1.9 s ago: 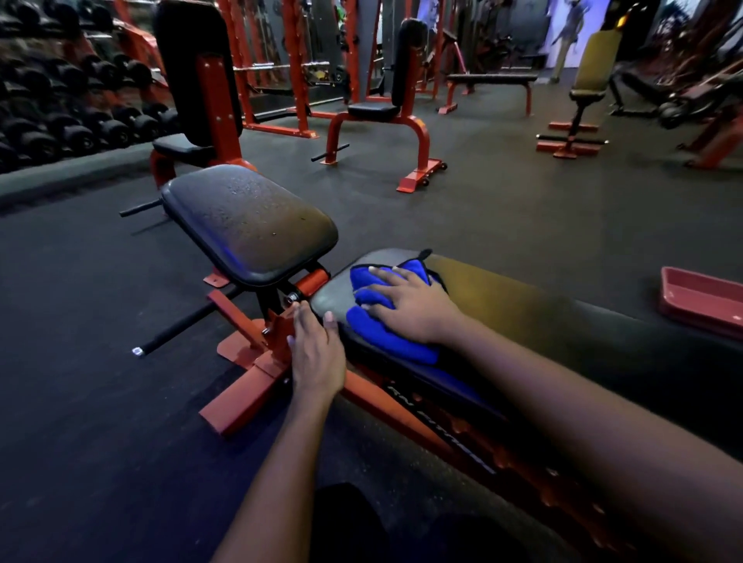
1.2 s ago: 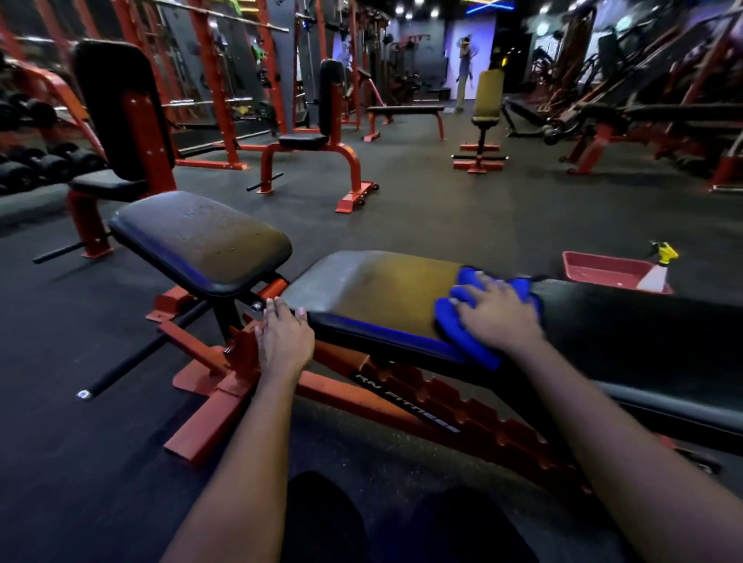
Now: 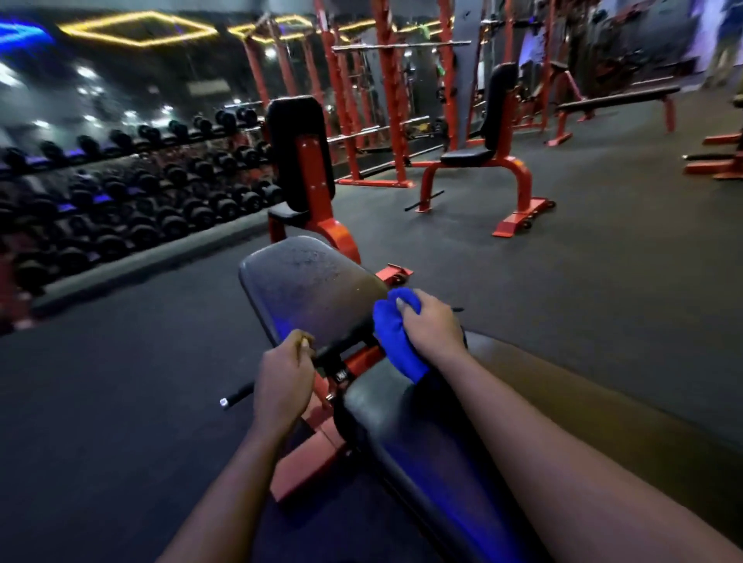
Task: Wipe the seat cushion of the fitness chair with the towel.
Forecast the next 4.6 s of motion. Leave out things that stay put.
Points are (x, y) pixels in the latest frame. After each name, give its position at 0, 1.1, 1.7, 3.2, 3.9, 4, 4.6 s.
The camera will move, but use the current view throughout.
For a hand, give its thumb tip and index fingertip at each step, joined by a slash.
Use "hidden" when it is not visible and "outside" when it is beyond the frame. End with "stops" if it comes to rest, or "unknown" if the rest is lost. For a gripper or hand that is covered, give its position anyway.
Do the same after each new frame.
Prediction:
blue towel with black trim: (402, 332) (271, 315) (295, 313) (350, 299) (331, 270) (322, 263) (306, 261)
left hand: (300, 345)/(314, 347) (238, 264)/(243, 264) (240, 261)/(242, 259) stops
right hand: (400, 300)/(398, 302) (255, 301)/(276, 280) (281, 297)/(293, 281) (336, 279)/(352, 267) (316, 252)/(323, 240) (308, 246)/(317, 235) (291, 251)/(289, 240)

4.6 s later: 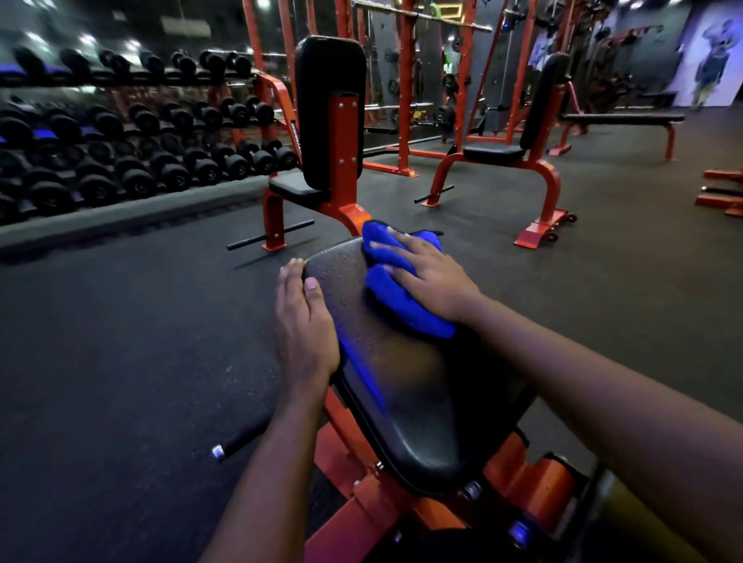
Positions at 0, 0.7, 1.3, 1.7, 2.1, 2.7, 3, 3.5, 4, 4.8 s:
blue towel with black trim: (404, 281) (357, 266) (315, 293) (339, 355) (364, 263) (358, 351) (452, 323) (385, 267) (361, 369) (437, 385)
left hand: (308, 281)/(299, 260) (258, 282)/(258, 267) (205, 309)/(234, 303) (222, 274)/(251, 271) (262, 279)/(281, 273) (253, 279)/(273, 274) (271, 288)/(296, 287) (274, 284)/(300, 291) (294, 257)/(307, 269) (312, 271)/(301, 274)
right hand: (386, 265)/(374, 243) (333, 243)/(331, 231) (286, 281)/(279, 258) (320, 355)/(296, 332) (349, 245)/(357, 232) (335, 345)/(319, 316) (430, 303)/(448, 290) (361, 245)/(373, 229) (321, 364)/(333, 314) (406, 346)/(432, 323)

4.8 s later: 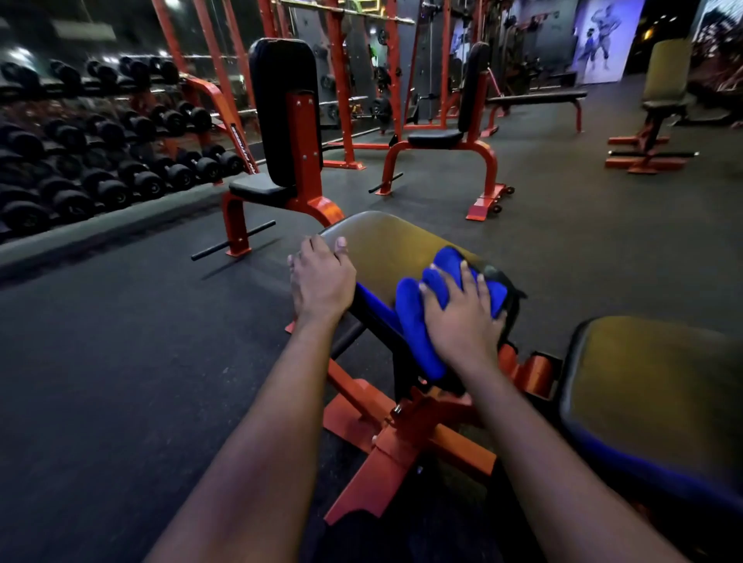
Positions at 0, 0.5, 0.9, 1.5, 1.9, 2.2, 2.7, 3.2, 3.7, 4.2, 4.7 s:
blue towel with black trim: (450, 311) (465, 319) (482, 296) (479, 326) (484, 288) (476, 266) (402, 232) (382, 225) (338, 230) (366, 250) (361, 288)
left hand: (336, 239)/(321, 246) (343, 241)/(316, 241) (335, 245)/(317, 243) (340, 243)/(317, 241) (339, 244)/(318, 242) (335, 245)/(318, 242) (333, 244)/(322, 239) (334, 244)/(321, 236) (302, 251)/(314, 256) (345, 200)/(324, 197) (379, 278)/(322, 274)
right hand: (423, 284)/(437, 267) (446, 294)/(467, 276) (467, 266)/(491, 257) (478, 297)/(513, 290) (501, 265)/(525, 278) (480, 238)/(491, 256) (390, 204)/(401, 207) (370, 200)/(370, 199) (322, 210)/(333, 213) (386, 195)/(378, 190) (437, 226)/(446, 242)

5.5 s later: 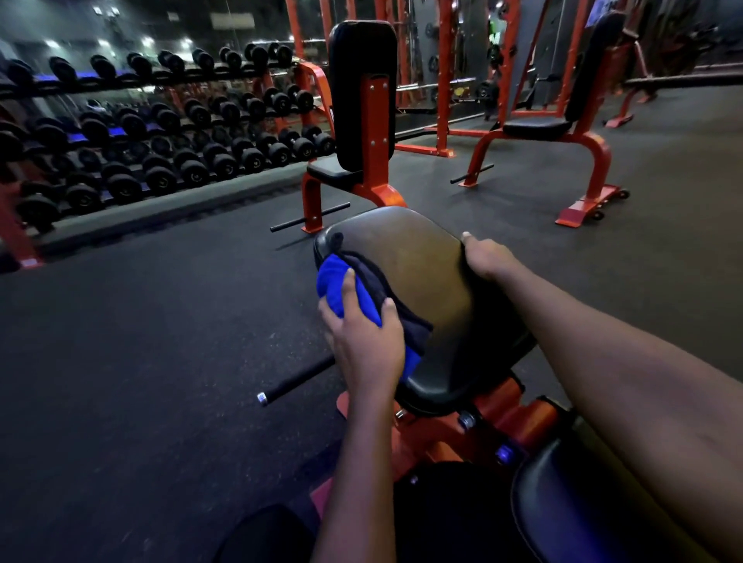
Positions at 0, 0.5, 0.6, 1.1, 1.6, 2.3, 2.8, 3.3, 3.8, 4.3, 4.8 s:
blue towel with black trim: (369, 308) (368, 308) (385, 336) (345, 266) (441, 322) (387, 274) (450, 364) (467, 286) (396, 307) (658, 510) outside
left hand: (387, 301)/(350, 272) (400, 313)/(371, 282) (435, 354)/(401, 316) (381, 259)/(358, 237) (487, 328)/(480, 288) (312, 247)/(322, 240) (328, 257)/(319, 239) (326, 255)/(321, 239) (328, 255)/(323, 245) (535, 351)/(545, 370) (555, 383)/(554, 400)
right hand: (467, 232)/(479, 250) (468, 232)/(478, 249) (470, 233)/(478, 249) (471, 232)/(479, 249) (506, 212)/(484, 234) (346, 267)/(349, 239) (420, 328)/(458, 307) (439, 259)/(449, 248) (374, 288)/(371, 272) (569, 470)/(577, 432) outside

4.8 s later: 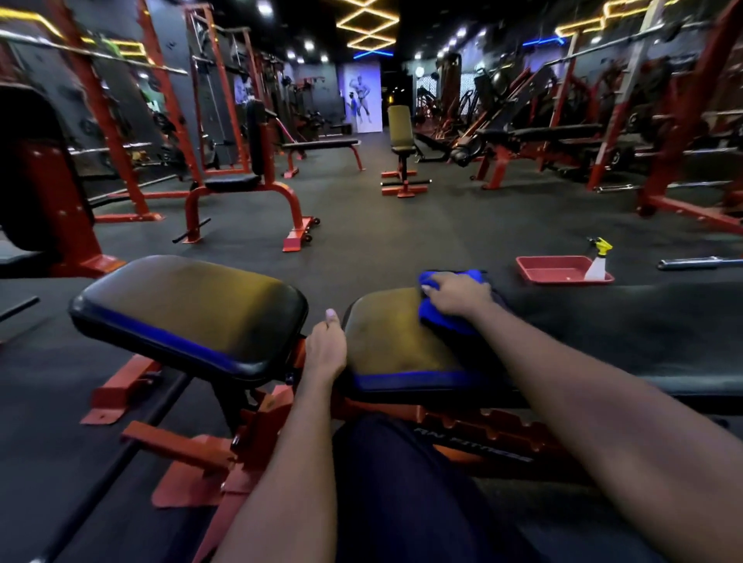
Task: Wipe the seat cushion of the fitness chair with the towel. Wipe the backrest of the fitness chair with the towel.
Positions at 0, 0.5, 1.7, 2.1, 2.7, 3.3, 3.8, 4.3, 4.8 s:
blue towel with black trim: (453, 300) (408, 314) (376, 348) (400, 138) outside hidden hidden hidden hidden
left hand: (325, 311)/(332, 328) (303, 304)/(330, 328) (299, 289)/(324, 328) (348, 61)/(360, 78) outside unknown
right hand: (427, 289)/(430, 289) (390, 311)/(378, 306) (357, 333)/(343, 330) (377, 100)/(362, 107) outside unknown

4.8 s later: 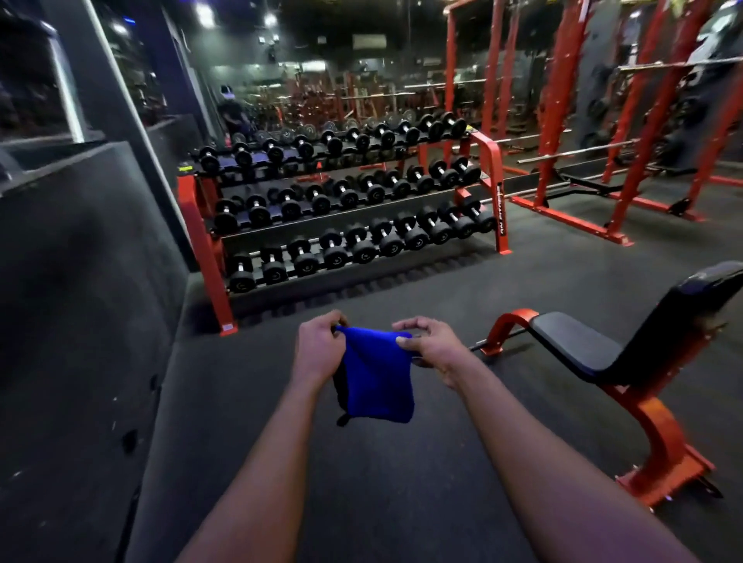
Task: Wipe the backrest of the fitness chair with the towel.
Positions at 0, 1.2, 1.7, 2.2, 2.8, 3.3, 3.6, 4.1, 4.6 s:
blue towel with black trim: (376, 374) (479, 247) (506, 258) (532, 291) (543, 317) (542, 318) (558, 319) (556, 320) (572, 328)
left hand: (333, 339)/(350, 331) (469, 225)/(471, 223) (500, 243)/(503, 241) (524, 281)/(528, 281) (530, 309)/(535, 310) stops
right hand: (398, 345)/(394, 332) (492, 245)/(497, 245) (514, 261)/(518, 262) (538, 296)/(547, 297) (538, 307)/(558, 309) (534, 310)/(552, 312) (557, 305)/(571, 307) (550, 308)/(559, 308) (574, 314)/(585, 319)

